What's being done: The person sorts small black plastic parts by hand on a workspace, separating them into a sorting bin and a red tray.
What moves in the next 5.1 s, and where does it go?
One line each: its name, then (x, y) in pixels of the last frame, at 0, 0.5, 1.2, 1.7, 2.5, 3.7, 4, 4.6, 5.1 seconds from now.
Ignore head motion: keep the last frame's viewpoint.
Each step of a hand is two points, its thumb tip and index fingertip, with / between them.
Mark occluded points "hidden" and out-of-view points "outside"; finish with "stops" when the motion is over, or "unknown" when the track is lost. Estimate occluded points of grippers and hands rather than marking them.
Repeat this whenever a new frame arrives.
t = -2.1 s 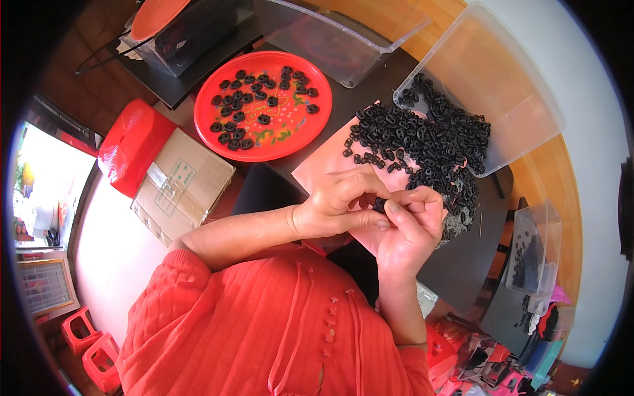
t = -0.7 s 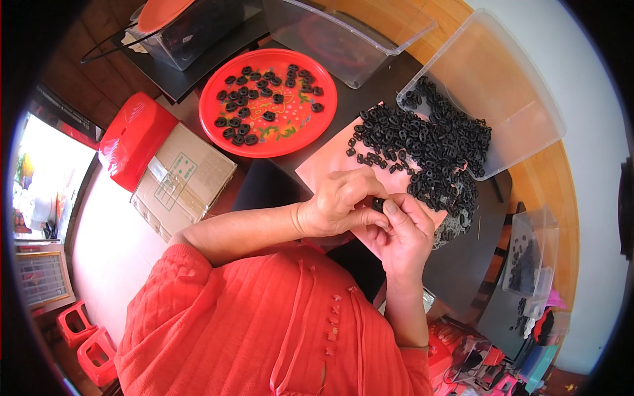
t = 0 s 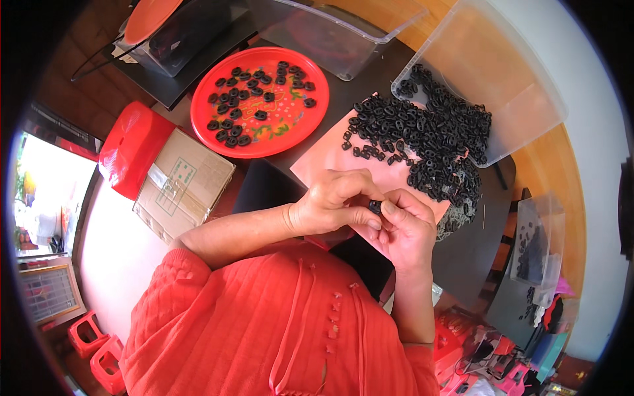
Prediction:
black oval plastic buckle: (375, 207) (353, 189) hidden hidden hidden hidden hidden hidden hidden
small black plastic insert: hidden hidden (391, 166) (386, 176) hidden (397, 186) (396, 190) (385, 193) (375, 183)
left hand: (377, 225)/(379, 202) (354, 199)/(352, 182) (378, 159)/(387, 157) (375, 169)/(384, 165) (406, 178)/(405, 184) (395, 187)/(393, 186) (393, 187)/(392, 191) (378, 194)/(380, 190) (374, 189)/(372, 190)
right hand: (389, 199)/(379, 205) (396, 203)/(391, 206) (423, 198)/(422, 200) (423, 207)/(422, 211) (410, 195)/(421, 193) (417, 200)/(420, 199) (403, 194)/(406, 192) (395, 198)/(399, 199) (390, 192)/(395, 189)

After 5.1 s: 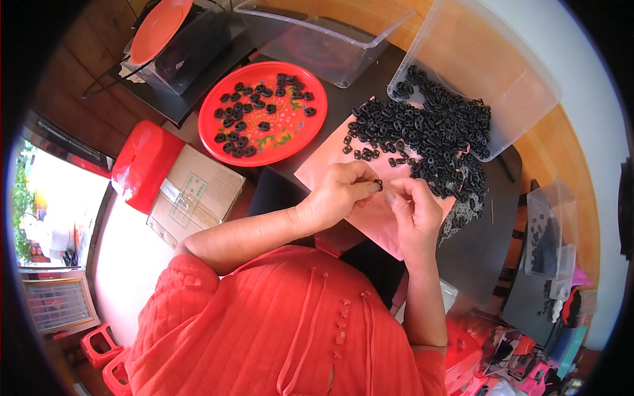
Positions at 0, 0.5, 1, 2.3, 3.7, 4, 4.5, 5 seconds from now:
small black plastic insert: (378, 184) (374, 191) (369, 187) (358, 179) (372, 182) (373, 186) (377, 189) (378, 199)
black oval plastic ring: hidden hidden hidden (387, 188) (383, 181) (383, 185) (382, 187) (378, 198)
left hand: (377, 189)/(376, 191) (368, 194)/(369, 193) (366, 188)/(366, 190) (356, 181)/(355, 185) (371, 184)/(369, 187) (371, 189)/(370, 192) (372, 197)/(373, 185) (378, 218)/(384, 190)
right hand: (393, 191)/(397, 187) (392, 184)/(394, 183) (398, 144)/(397, 135) (393, 189)/(393, 185) (388, 181)/(387, 187) (387, 187)/(389, 192) (386, 189)/(386, 193) (387, 195)/(384, 198)

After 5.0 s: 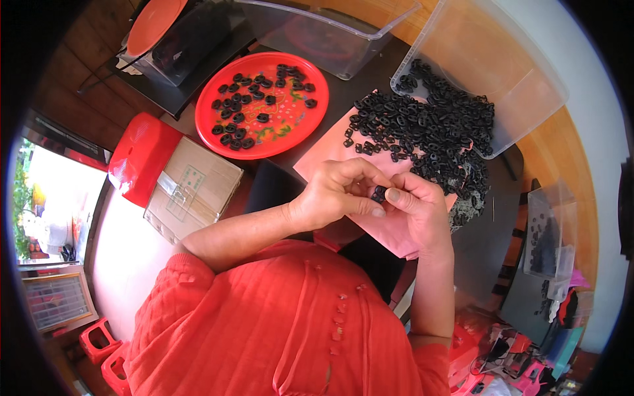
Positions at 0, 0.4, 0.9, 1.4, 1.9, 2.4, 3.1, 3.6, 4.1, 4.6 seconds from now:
small black plastic insert: (379, 194) (383, 195) (383, 205) (378, 205) (375, 205) (376, 209) hidden hidden hidden hidden
black oval plastic ring: (379, 194) (383, 195) (383, 205) (378, 205) (375, 205) (376, 209) hidden hidden hidden hidden
left hand: (379, 214)/(385, 186) (387, 218)/(392, 192) (381, 220)/(382, 203) (379, 225)/(382, 199) (380, 228)/(371, 202) (378, 231)/(378, 205) (307, 121)/(310, 104) (385, 184)/(388, 180) (383, 184)/(387, 178) (403, 202)/(402, 205)
right hand: (389, 190)/(385, 194) (392, 194)/(387, 196) (397, 203)/(384, 203) (390, 198)/(385, 202) (388, 203)/(378, 203) (392, 202)/(383, 204) (408, 170)/(409, 165) (430, 197)/(435, 195) (425, 206)/(431, 203) (411, 212)/(414, 201)

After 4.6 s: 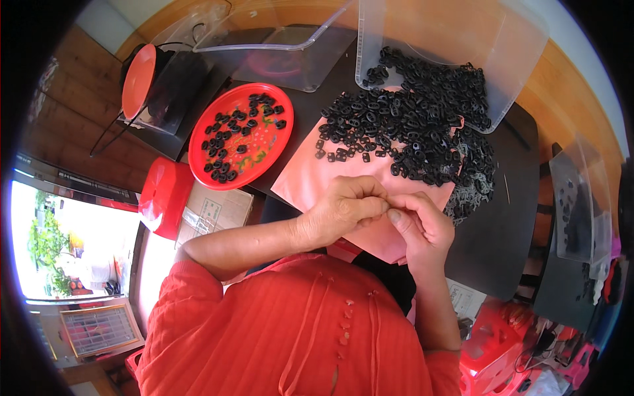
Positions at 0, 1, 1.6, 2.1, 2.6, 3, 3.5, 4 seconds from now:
small black plastic insert: hidden hidden (355, 181) (350, 173) (360, 186) (370, 198) (363, 189) (358, 195)
left hand: (383, 203)/(385, 206) (353, 168)/(360, 161) (348, 181)/(352, 177) (353, 180)/(349, 168) (354, 182)/(354, 176) (368, 198)/(369, 201) (356, 187)/(368, 188) (353, 194)/(360, 198)
right hand: (393, 212)/(393, 200) (402, 206)/(405, 202) (403, 207)/(406, 203) unknown

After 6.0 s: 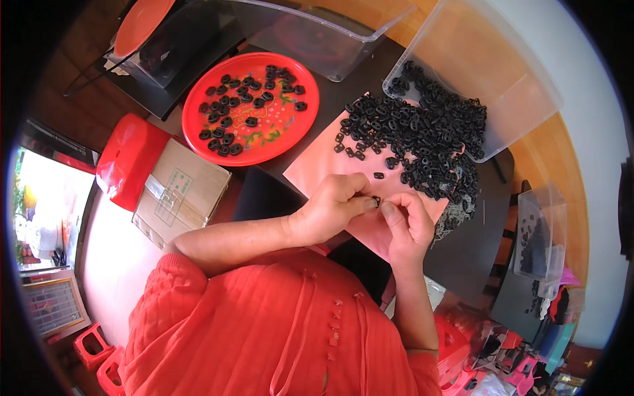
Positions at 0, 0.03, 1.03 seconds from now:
right hand: (380, 207)/(384, 206) (381, 205)/(386, 205) (412, 166)/(415, 166)

